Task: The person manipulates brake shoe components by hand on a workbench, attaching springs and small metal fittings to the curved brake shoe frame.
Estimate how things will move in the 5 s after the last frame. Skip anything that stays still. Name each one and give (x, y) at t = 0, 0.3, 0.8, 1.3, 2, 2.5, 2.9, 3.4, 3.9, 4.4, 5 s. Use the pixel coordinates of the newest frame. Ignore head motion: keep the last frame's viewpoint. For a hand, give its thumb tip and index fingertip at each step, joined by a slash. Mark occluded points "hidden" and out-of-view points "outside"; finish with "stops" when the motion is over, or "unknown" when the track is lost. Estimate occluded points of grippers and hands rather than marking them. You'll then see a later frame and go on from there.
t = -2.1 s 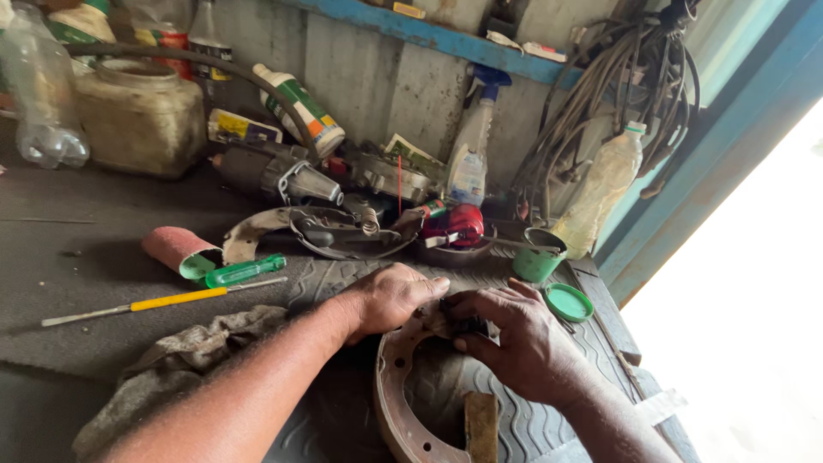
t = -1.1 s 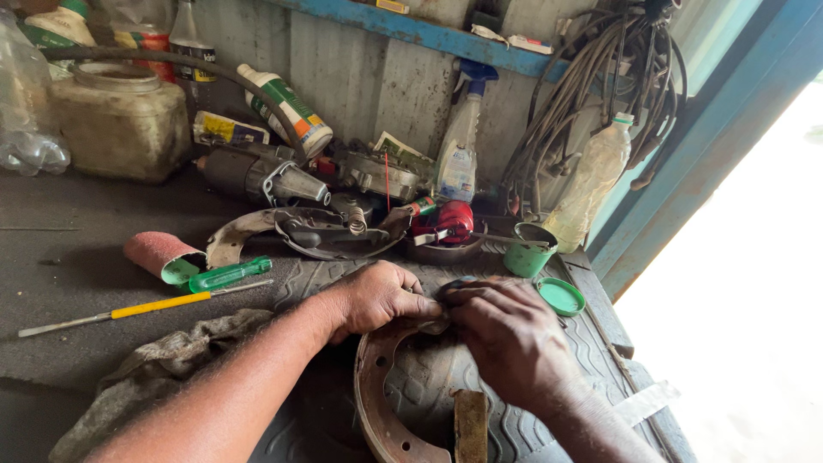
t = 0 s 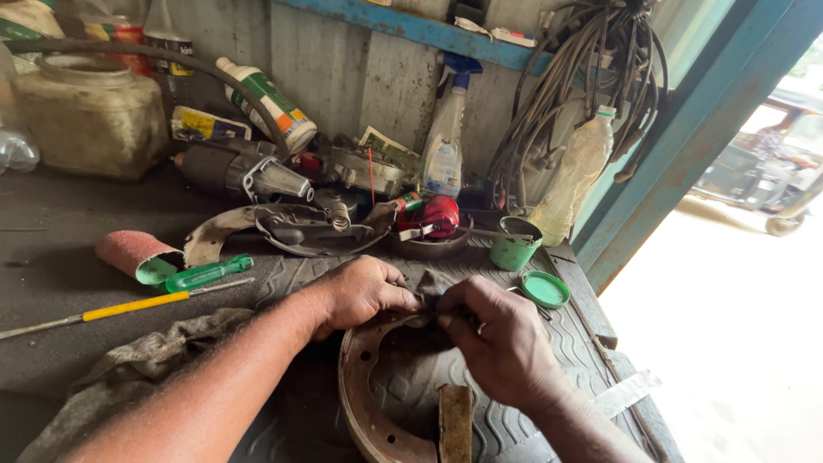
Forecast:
rusty curved brake shoe with lever: (360, 360) (360, 360) (360, 356) (360, 360) (384, 349) (409, 355) (409, 368) stops
small dark rag: (433, 293) (487, 333) (567, 336) stops
folded tan sandpaper strip: (454, 422) (454, 422) (453, 414) (450, 417) (510, 285) (508, 265) (476, 297) (431, 318) (410, 346) hidden hidden
left hand: (417, 306)/(412, 309) (421, 302)/(408, 311) (411, 305)/(409, 309) (410, 293)/(405, 310) (412, 279)/(411, 299) (422, 287)/(438, 289) (408, 359)/(433, 315) (402, 353)/(431, 310) (402, 338)/(427, 313) stops
right hand: (448, 321)/(450, 310) (515, 298)/(518, 293) (455, 390)/(490, 378) (454, 437)/(456, 380) (512, 294)/(501, 278) (513, 278)/(503, 260) (477, 312)/(477, 299) (448, 347)/(419, 330) (453, 366)/(408, 338) (457, 363)/(419, 339) (450, 394)/(406, 367)

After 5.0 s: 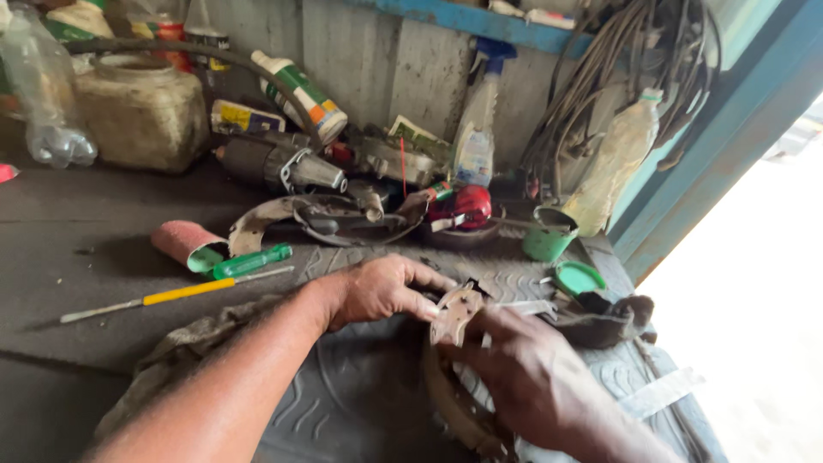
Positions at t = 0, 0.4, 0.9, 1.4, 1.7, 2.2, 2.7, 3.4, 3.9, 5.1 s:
folded tan sandpaper strip: hidden hidden hidden (513, 293) (511, 290) (509, 286) hidden hidden hidden (481, 292)
right hand: (484, 375)/(441, 347) (486, 357)/(448, 336) (483, 340)/(448, 317) (518, 303)/(510, 289) (467, 323)/(443, 305) (510, 295)/(502, 285) (476, 304)/(458, 299) (490, 301)/(467, 290) (487, 289)/(470, 283) (502, 290)/(486, 281)

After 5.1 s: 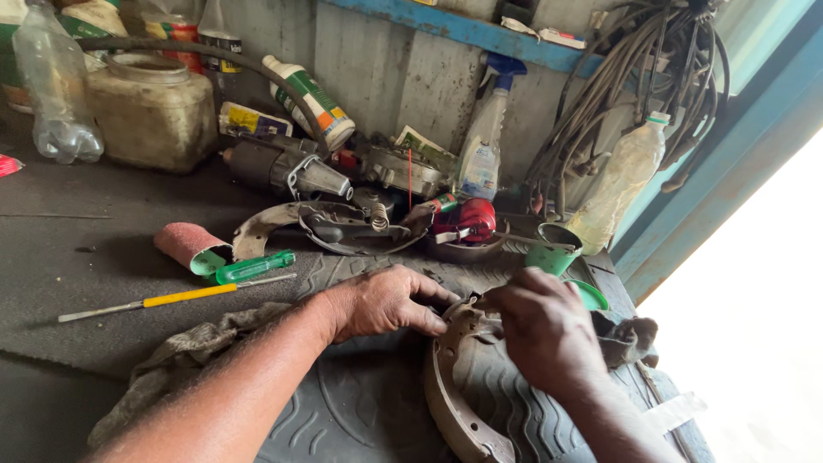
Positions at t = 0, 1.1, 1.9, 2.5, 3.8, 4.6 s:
rusty curved brake shoe with lever: (441, 367) (437, 368) (438, 365) (439, 373) (427, 308) (446, 330)
folded tan sandpaper strip: (486, 309) hidden (453, 308) hidden (514, 274) (472, 352)
left hand: (440, 333)/(458, 311) (439, 331)/(461, 309) (438, 330)/(460, 309) (439, 334)/(459, 313) (433, 412)/(409, 270) (447, 426)/(444, 303)
right hand: (507, 308)/(491, 298) (487, 333)/(462, 321) (487, 332)/(460, 322) (485, 341)/(459, 333) (522, 273)/(526, 265) (487, 333)/(476, 323)

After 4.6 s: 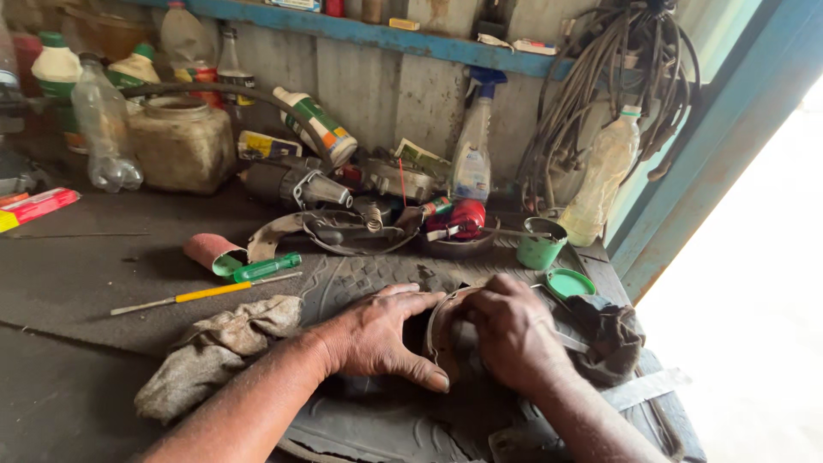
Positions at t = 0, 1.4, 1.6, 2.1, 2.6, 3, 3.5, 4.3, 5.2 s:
folded tan sandpaper strip: (463, 334) (465, 328) (463, 334) (469, 344) (466, 335) (462, 328) (454, 336) (448, 366) (448, 361)
left hand: (438, 393)/(439, 294) (430, 390)/(441, 289) (430, 391)/(440, 290) (435, 391)/(445, 291) (433, 391)/(441, 291) (432, 390)/(439, 290) (421, 394)/(437, 294) (425, 369)/(447, 300) (431, 370)/(448, 296)
right hand: (475, 316)/(465, 309) (487, 369)/(443, 340) (487, 386)/(444, 362) (492, 395)/(445, 341) (487, 384)/(438, 339) (483, 374)/(441, 336) (479, 375)/(439, 359) (466, 381)/(454, 368) (454, 385)/(438, 371)

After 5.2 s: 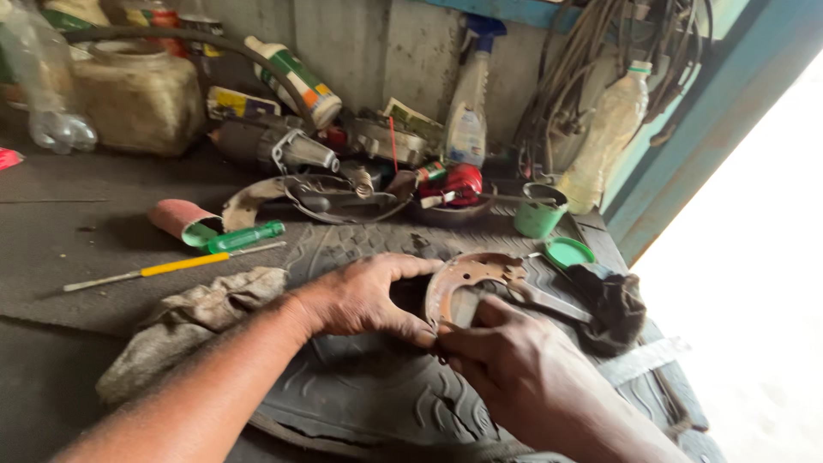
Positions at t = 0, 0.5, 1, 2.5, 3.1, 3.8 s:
folded tan sandpaper strip: (446, 336) (436, 335) (440, 336) (458, 307) hidden hidden
left hand: (427, 346)/(443, 266) (421, 350)/(450, 293) (422, 346)/(435, 266) (426, 355)/(436, 269) (429, 351)/(434, 262) (434, 349)/(439, 261)
right hand: (454, 362)/(436, 347) (451, 325)/(442, 326) (455, 326)/(441, 316) (469, 300)/(461, 277) (479, 285)/(468, 268) (475, 293)/(464, 271)

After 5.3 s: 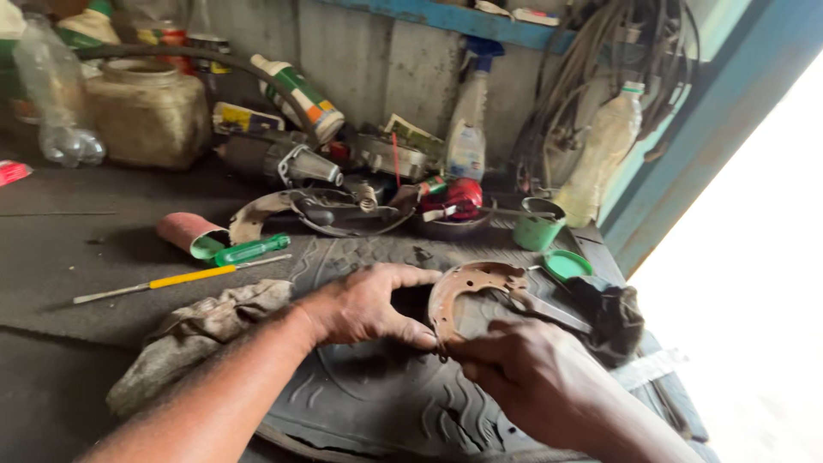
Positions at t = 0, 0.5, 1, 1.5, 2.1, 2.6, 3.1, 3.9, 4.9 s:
folded tan sandpaper strip: (453, 347) (446, 343) (447, 346) (448, 331) (444, 345) (450, 396) (458, 318) (451, 360) (458, 353)
right hand: (469, 364)/(445, 344) (466, 359)/(442, 339) (458, 354)/(436, 337) (464, 334)/(445, 320) (470, 370)/(447, 350) (466, 388)/(443, 373) (467, 318)/(476, 330) (443, 324)/(457, 339) (450, 335)/(445, 337)

